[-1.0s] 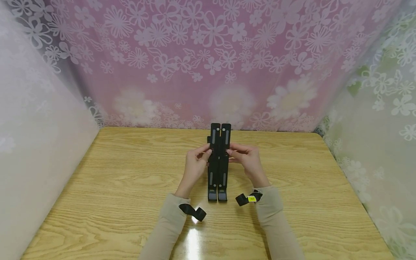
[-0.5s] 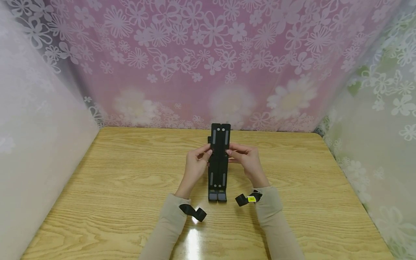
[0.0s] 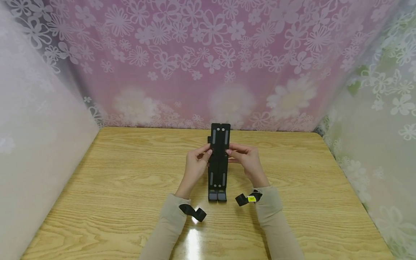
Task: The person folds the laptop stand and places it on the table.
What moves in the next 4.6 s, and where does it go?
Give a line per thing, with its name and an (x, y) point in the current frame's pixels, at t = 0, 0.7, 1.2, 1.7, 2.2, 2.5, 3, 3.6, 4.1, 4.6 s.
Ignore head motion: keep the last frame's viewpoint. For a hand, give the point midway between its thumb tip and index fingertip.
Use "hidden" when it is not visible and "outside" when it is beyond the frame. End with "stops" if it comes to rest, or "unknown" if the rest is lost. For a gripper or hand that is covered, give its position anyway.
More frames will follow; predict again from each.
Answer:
left hand: (216, 147) (215, 151) (211, 150) (205, 151) (199, 158) (206, 170) (216, 186) (222, 199) (223, 202) (224, 203)
right hand: (232, 147) (232, 149) (235, 146) (243, 143) (248, 133) (246, 124) (236, 118) (226, 123) stops

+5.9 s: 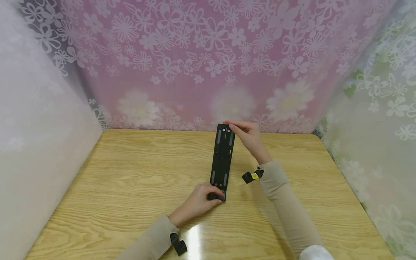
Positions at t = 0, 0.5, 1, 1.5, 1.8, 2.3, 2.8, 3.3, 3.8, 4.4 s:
left hand: (227, 198) (225, 198) (224, 196) (224, 196) (222, 198) (218, 199) (214, 197) (209, 194) (205, 190) (201, 187)
right hand: (232, 123) (237, 125) (240, 124) (241, 124) (244, 127) (247, 130) (247, 131) (248, 133) stops

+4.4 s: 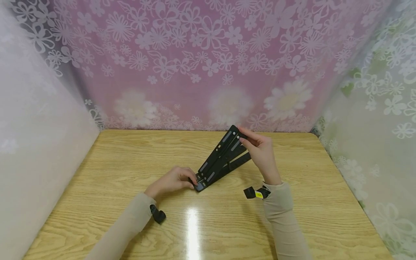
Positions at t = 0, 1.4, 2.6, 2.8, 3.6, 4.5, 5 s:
black folding laptop stand: (220, 160) (219, 160) (216, 159) (215, 159) (213, 158) stops
left hand: (201, 186) (200, 184) (194, 176) (193, 175) (190, 171) (189, 167) (189, 165)

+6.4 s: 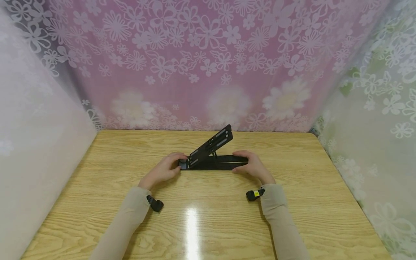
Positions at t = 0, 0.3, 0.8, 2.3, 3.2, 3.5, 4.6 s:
left hand: (189, 163) (192, 159) (204, 150) (217, 148) stops

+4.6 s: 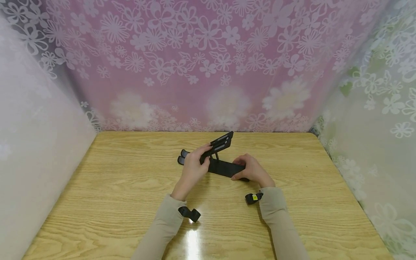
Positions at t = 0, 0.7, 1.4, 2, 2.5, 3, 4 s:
black folding laptop stand: (212, 157) (213, 159) (214, 161) (214, 162) (215, 162) stops
right hand: (236, 170) (236, 175) (235, 178) (233, 182) (231, 184) (229, 185) (224, 183)

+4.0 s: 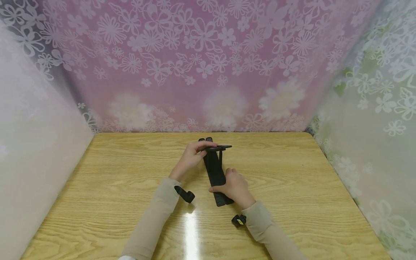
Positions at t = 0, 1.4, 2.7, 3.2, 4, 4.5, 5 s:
left hand: (216, 148) (215, 147) (214, 144) (214, 144) (211, 141) (209, 140) (205, 141)
right hand: (222, 183) (220, 179) (218, 174) (218, 175) (220, 175) (222, 168) (228, 154)

